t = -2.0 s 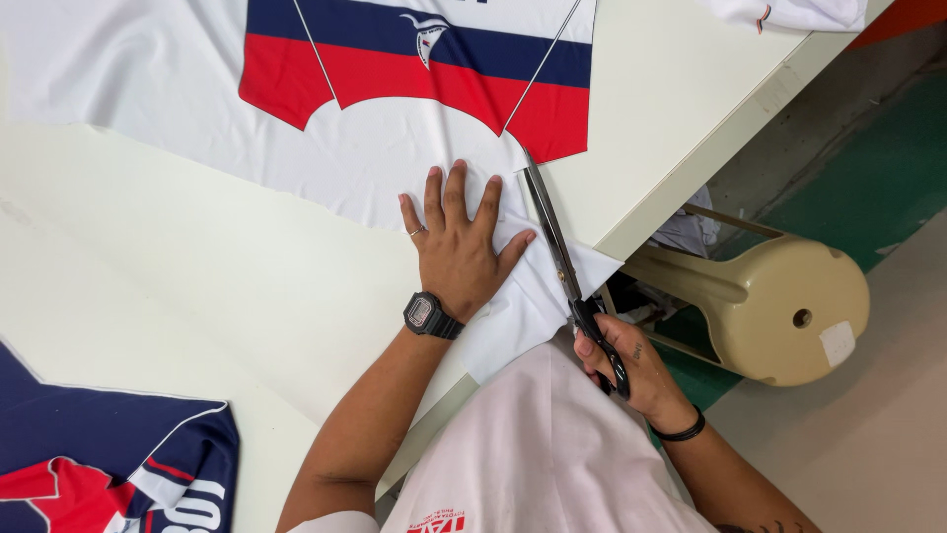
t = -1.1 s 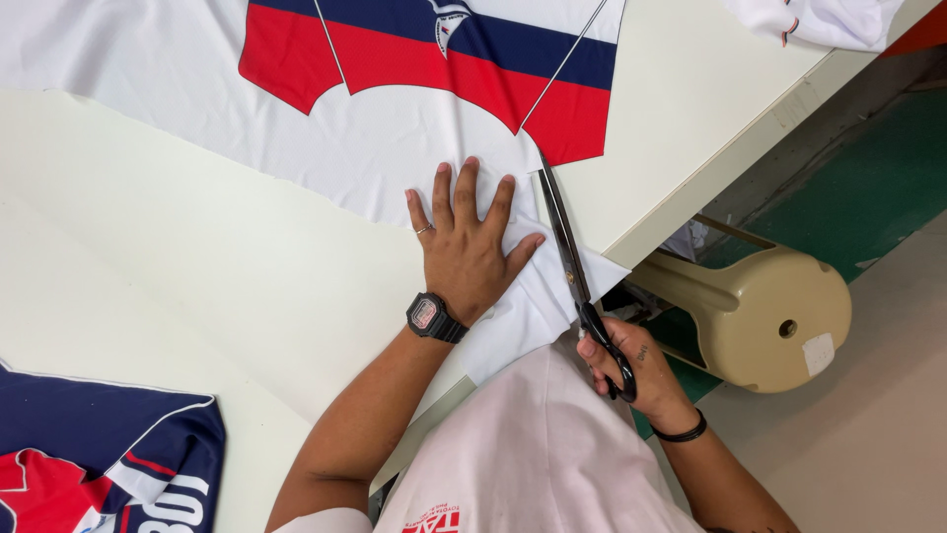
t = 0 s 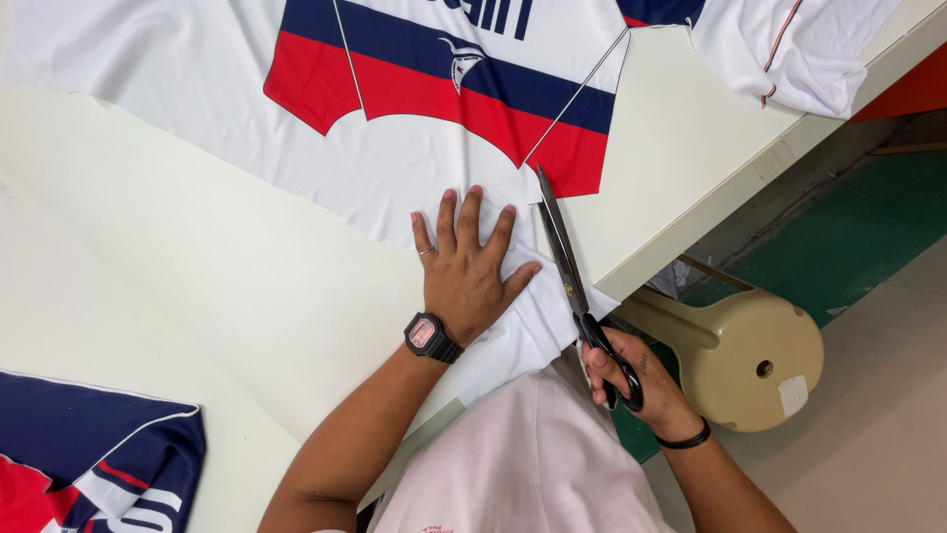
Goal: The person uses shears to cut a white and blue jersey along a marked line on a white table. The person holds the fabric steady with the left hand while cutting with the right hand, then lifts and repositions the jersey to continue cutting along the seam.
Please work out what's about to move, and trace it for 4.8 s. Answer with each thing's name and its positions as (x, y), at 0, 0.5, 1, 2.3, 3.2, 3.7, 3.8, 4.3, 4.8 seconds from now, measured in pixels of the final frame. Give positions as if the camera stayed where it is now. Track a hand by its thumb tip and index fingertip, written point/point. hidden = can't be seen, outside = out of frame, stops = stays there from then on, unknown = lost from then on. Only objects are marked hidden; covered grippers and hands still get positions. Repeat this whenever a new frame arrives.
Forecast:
black-handled tailor's shears: (580, 303) (595, 294) (608, 287) (620, 268) (627, 271) (627, 266) (627, 263) (647, 267) (641, 177)
navy, white and red LUEGO jersey panel: (451, 67) (462, 54) (465, 47) (494, 15) (506, 3) outside outside outside outside
left hand: (537, 268)/(510, 211) (535, 268)/(510, 211) (535, 267)/(508, 212) (534, 271)/(508, 216) (536, 269)/(509, 212) (536, 267)/(511, 209) (536, 267)/(511, 209) (535, 272)/(513, 222) (496, 277)/(481, 276)
right hand: (592, 350)/(590, 366) (603, 342)/(611, 353) (613, 333)/(630, 342) (633, 311)/(651, 320) (643, 309)/(661, 321) (645, 299)/(667, 316) (646, 298)/(668, 316) (691, 303)/(696, 311) (707, 174)/(730, 153)

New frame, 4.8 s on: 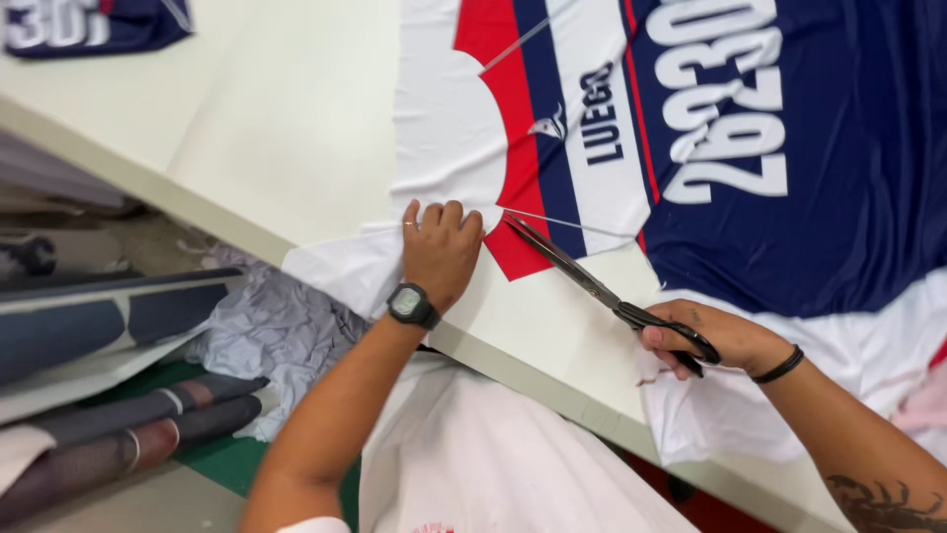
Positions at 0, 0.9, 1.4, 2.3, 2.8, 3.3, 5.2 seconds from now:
black-handled tailor's shears: (610, 299) (596, 268) (587, 257) (583, 248) (556, 239) (542, 219) (550, 258)
navy, white and red LUEGO jersey panel: (710, 133) (678, 110) (691, 110) (683, 93) (685, 81) (701, 73) (737, 47)
left hand: (477, 233)/(472, 220) (456, 254)/(452, 253) (451, 255)/(453, 251) (447, 254)/(451, 247) (447, 251)/(450, 246) (465, 245)/(462, 243) (410, 366)/(407, 371)
right hand: (643, 333)/(659, 352) (633, 292)/(658, 293) (616, 282)/(644, 276) (615, 270)/(639, 265) (588, 265)/(613, 259) (571, 236)/(597, 237) (585, 236)/(600, 227)

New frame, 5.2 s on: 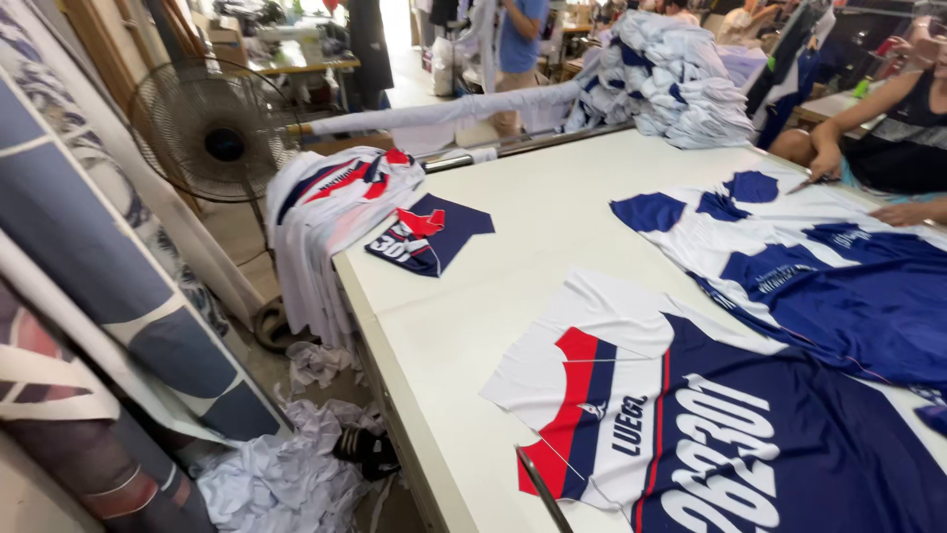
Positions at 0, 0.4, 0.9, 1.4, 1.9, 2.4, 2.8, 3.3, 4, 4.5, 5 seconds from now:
black-handled tailor's shears: (547, 497) (639, 478) outside outside outside outside outside outside (623, 502) (609, 469) outside
navy, white and red LUEGO jersey panel: (718, 444) (718, 444) (720, 437) (697, 494) (711, 502) (678, 497) (678, 525) (701, 494) (707, 439) (698, 429) (687, 447)
left hand: (398, 526)/outside (486, 419)/(480, 412) (475, 411)/(484, 378) (474, 421)/(477, 391) (560, 402)/(571, 368) (527, 388)/(516, 367) (543, 350)/(542, 323) (556, 313)/(551, 285) (477, 392)/(484, 364) (477, 404)/(489, 380) (489, 393)/(501, 368)
right hand: (579, 485)/(593, 493) (612, 532)/outside outside outside outside outside outside outside outside/(614, 515) (566, 499)/(588, 499) outside

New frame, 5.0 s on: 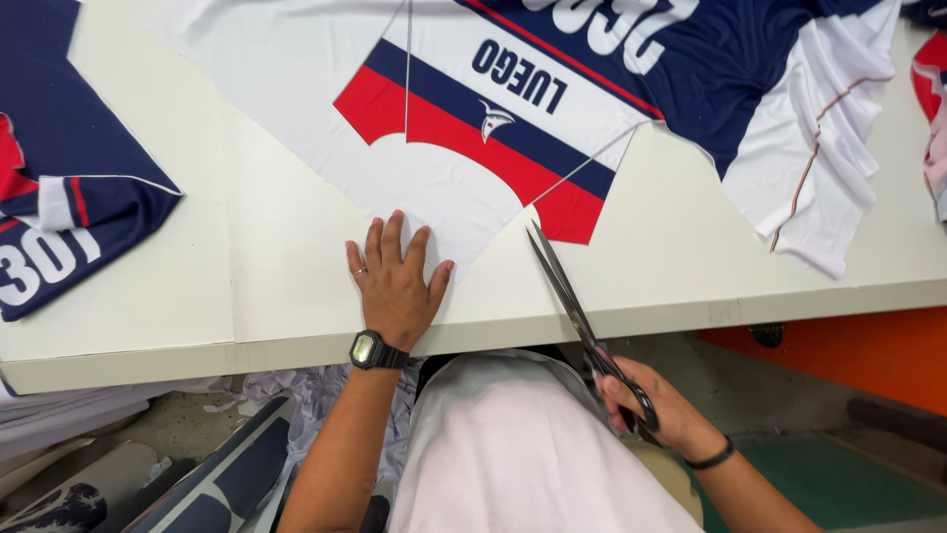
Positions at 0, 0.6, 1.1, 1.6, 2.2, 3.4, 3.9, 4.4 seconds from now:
black-handled tailor's shears: (586, 333) (566, 309) (566, 306) (570, 301) (590, 297) (586, 283) (583, 284) (589, 274)
navy, white and red LUEGO jersey panel: (577, 44) (562, 56) (560, 57) (562, 61) (565, 53) (585, 57) (580, 57) (577, 55)
left hand: (448, 265)/(424, 230) (448, 263)/(423, 230) (448, 263)/(422, 230) (447, 266)/(420, 233) (448, 270)/(423, 237) (465, 278)/(427, 253) stops
right hand: (604, 377)/(601, 390) (581, 346)/(576, 363) (574, 339)/(577, 358) (577, 335)/(592, 358) (595, 332)/(619, 350) (608, 310)/(629, 332) (601, 312)/(626, 331) (606, 311)/(637, 321)

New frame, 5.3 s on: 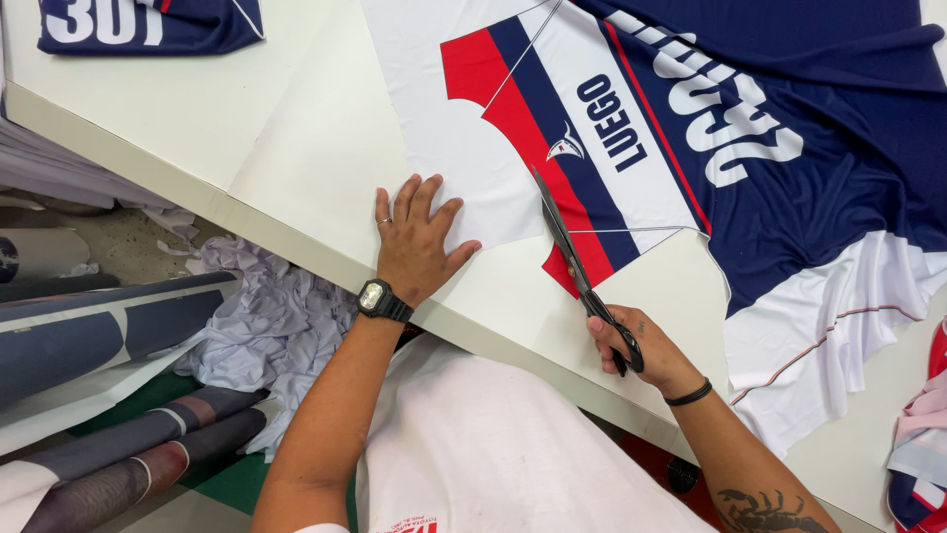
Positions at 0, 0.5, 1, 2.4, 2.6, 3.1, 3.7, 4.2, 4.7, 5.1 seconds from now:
black-handled tailor's shears: (580, 278) (582, 278) (589, 280) (587, 256) (586, 249) (584, 238) (592, 225) (597, 220) (602, 208) (609, 201)
navy, white and red LUEGO jersey panel: (703, 104) (704, 104) (699, 108) (705, 110) (705, 114) (710, 112) (712, 117) (711, 115) (706, 128) (709, 128)
right hand: (586, 316)/(599, 341) (583, 316)/(601, 339) (588, 319)/(609, 337) (593, 297)/(614, 315) (601, 284)/(620, 306) (593, 279)/(619, 294) (614, 263)/(644, 278) (612, 259)/(639, 267) (622, 243)/(644, 249) (628, 237)/(657, 238)

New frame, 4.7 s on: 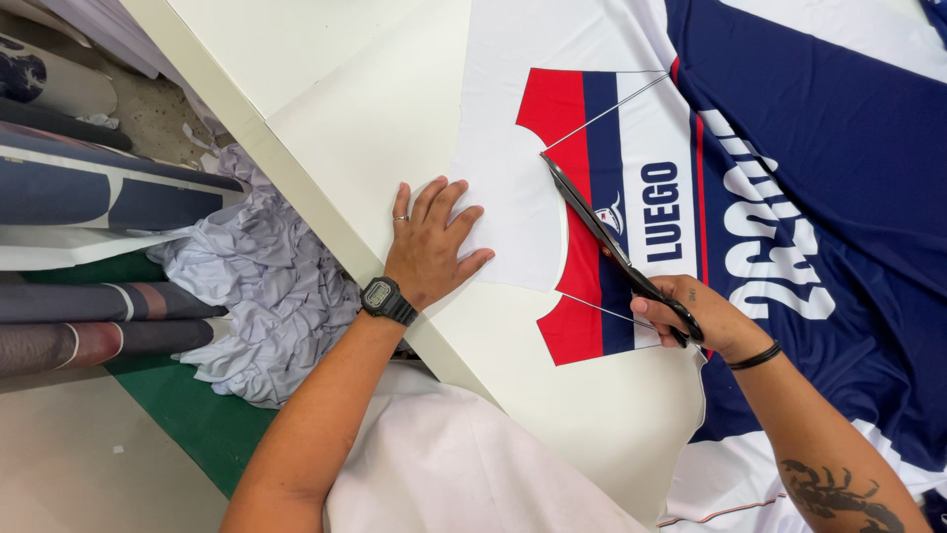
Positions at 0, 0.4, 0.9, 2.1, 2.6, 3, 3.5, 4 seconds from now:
black-handled tailor's shears: (621, 261) (632, 257) (645, 274) (523, 233) (530, 212) (524, 259) (659, 252) (686, 191)
navy, white and red LUEGO jersey panel: (758, 222) (761, 223) (791, 233) (747, 180) (779, 161) (797, 140) (865, 138) (835, 148)
left hand: (487, 256)/(477, 214) (488, 259)/(476, 217) (516, 264)/(504, 225) (561, 156)/(595, 114) (569, 151)/(606, 107) (570, 142)/(600, 106) (553, 129)/(564, 127) (569, 132)/(568, 109)
right hand: (626, 302)/(648, 318) (636, 300)/(666, 313) (674, 313)/(683, 331) (489, 237)/(459, 272) (490, 209)/(457, 247) (485, 290)/(466, 313) (665, 292)/(668, 323) (711, 222)/(726, 251)

